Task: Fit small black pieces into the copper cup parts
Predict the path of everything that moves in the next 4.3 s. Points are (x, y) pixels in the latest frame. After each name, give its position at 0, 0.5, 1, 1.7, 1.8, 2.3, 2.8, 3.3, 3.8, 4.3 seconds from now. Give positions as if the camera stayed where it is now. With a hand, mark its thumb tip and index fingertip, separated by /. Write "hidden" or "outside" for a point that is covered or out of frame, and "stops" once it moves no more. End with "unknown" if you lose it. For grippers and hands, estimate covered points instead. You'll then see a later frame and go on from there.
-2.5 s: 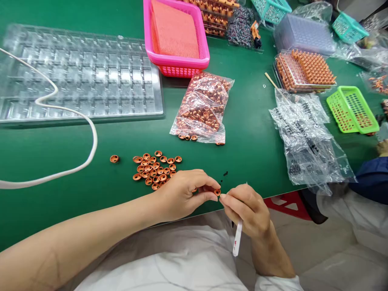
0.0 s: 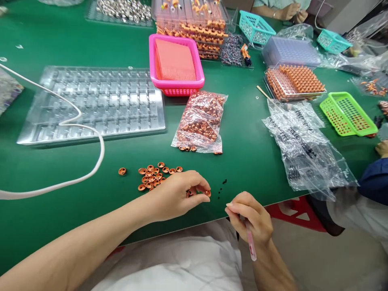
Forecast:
metal tweezers: (249, 231) (247, 225) (256, 220) (263, 198) (261, 197) (253, 194) (251, 195) stops
copper cup part: (207, 193) (195, 198) (195, 198) hidden hidden hidden hidden hidden hidden hidden
left hand: (206, 196)/(208, 196) (203, 173)/(206, 170) (215, 154)/(215, 152) (212, 187)/(214, 184) (212, 187)/(215, 184) (211, 188)/(216, 184) (210, 188)/(214, 185) (207, 185)/(214, 184) (211, 186)/(215, 182) (211, 190)/(209, 188)
right hand: (230, 209)/(229, 208) (231, 205)/(229, 204) (242, 208)/(241, 204) (262, 197)/(244, 187) (259, 195)/(244, 189) (240, 194)/(240, 189) (239, 194)/(238, 189) stops

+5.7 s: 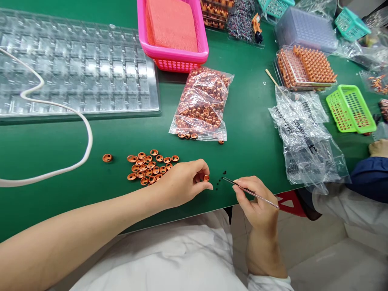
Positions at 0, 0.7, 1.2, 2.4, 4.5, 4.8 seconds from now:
metal tweezers: (251, 192) (249, 194) (255, 199) (244, 206) (259, 212) (240, 220)
copper cup part: (206, 178) (206, 178) (207, 179) (211, 179) (214, 186) (217, 196)
small black piece: (222, 178) (222, 178) (218, 181) (212, 181) hidden hidden
left hand: (211, 185)/(204, 179) (211, 186)/(204, 180) (213, 188)/(206, 180) (211, 183)/(215, 180) (215, 191)/(217, 185) (220, 203)/(222, 196)
right hand: (236, 188)/(237, 185) (235, 188)/(233, 186) (235, 191)/(239, 191) (225, 195)/(227, 194) (248, 201)/(238, 192) (225, 205)/(220, 202)

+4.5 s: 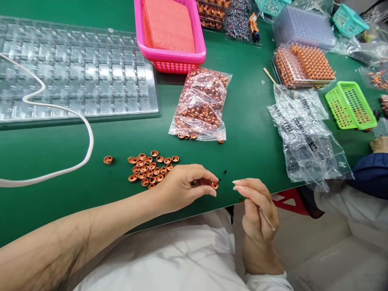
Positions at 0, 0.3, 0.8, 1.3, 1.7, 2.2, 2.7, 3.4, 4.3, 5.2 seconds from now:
metal tweezers: (259, 210) (241, 218) (238, 221) (238, 222) (239, 223) (234, 220) (263, 212) (273, 214) (259, 214) (258, 219)
copper cup part: (215, 185) (218, 196) (218, 204) (219, 203) (219, 201) (218, 203) (219, 197) (216, 190) stops
left hand: (216, 190)/(218, 185) (220, 202)/(222, 196) (223, 210)/(225, 206) (222, 208)/(226, 205) (218, 206)/(222, 204) (217, 204)/(222, 207) (218, 199)/(223, 200) (215, 193)/(220, 191) stops
right hand: (248, 200)/(238, 191) (226, 204)/(221, 201) (226, 212)/(218, 208) (229, 215)/(218, 209) (229, 213)/(221, 209) (226, 212)/(218, 208) (251, 204)/(239, 193) (246, 207)/(251, 202) (234, 205)/(236, 203) (233, 207)/(235, 205)

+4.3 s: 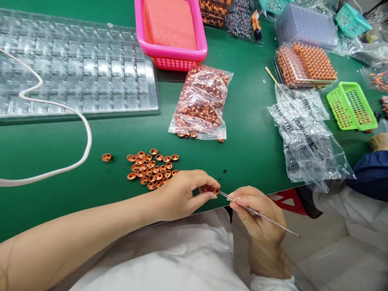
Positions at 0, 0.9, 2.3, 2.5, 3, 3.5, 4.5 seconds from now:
metal tweezers: (259, 213) (257, 219) (261, 221) (266, 221) (243, 229) (237, 233) (234, 231)
copper cup part: (216, 191) (216, 190) (216, 189) (216, 189) (219, 196) (218, 202) (218, 201)
left hand: (215, 193)/(220, 190) (215, 192)/(220, 190) (218, 194)/(219, 190) (217, 195)/(219, 189) (219, 201)/(221, 197) (217, 204)/(222, 203) (216, 202)/(222, 202)
right hand: (233, 205)/(235, 202) (233, 206)/(235, 204) (233, 207)/(236, 204) (239, 207)/(243, 205) (228, 207)/(223, 203) (226, 214)/(217, 210) (223, 212)/(217, 209)

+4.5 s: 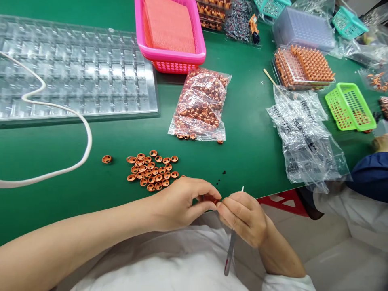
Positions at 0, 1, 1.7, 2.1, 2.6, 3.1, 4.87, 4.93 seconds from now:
right hand: (223, 214)/(216, 210) (227, 222)/(217, 216) (221, 214)/(216, 213) (229, 216)/(218, 208) (233, 224)/(217, 210) (224, 219)/(217, 216) (230, 213)/(221, 209) (230, 215)/(220, 210)

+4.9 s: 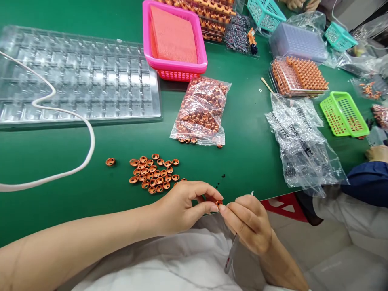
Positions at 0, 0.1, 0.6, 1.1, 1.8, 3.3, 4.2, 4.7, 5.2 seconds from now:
metal tweezers: (237, 234) (236, 234) (236, 238) (234, 239) (232, 240) (238, 198) (229, 189) (230, 190) (231, 192)
copper cup part: (218, 203) (218, 204) (218, 207) (217, 208) (216, 207) (215, 202) (213, 196) stops
left hand: (217, 205)/(221, 205) (217, 205)/(221, 206) (215, 207)/(222, 208) (213, 207)/(221, 211) (211, 206)/(220, 209) (223, 202)/(215, 202) (222, 192)/(211, 201) stops
right hand: (229, 216)/(220, 211) (229, 217)/(220, 212) (233, 225)/(219, 217) unknown

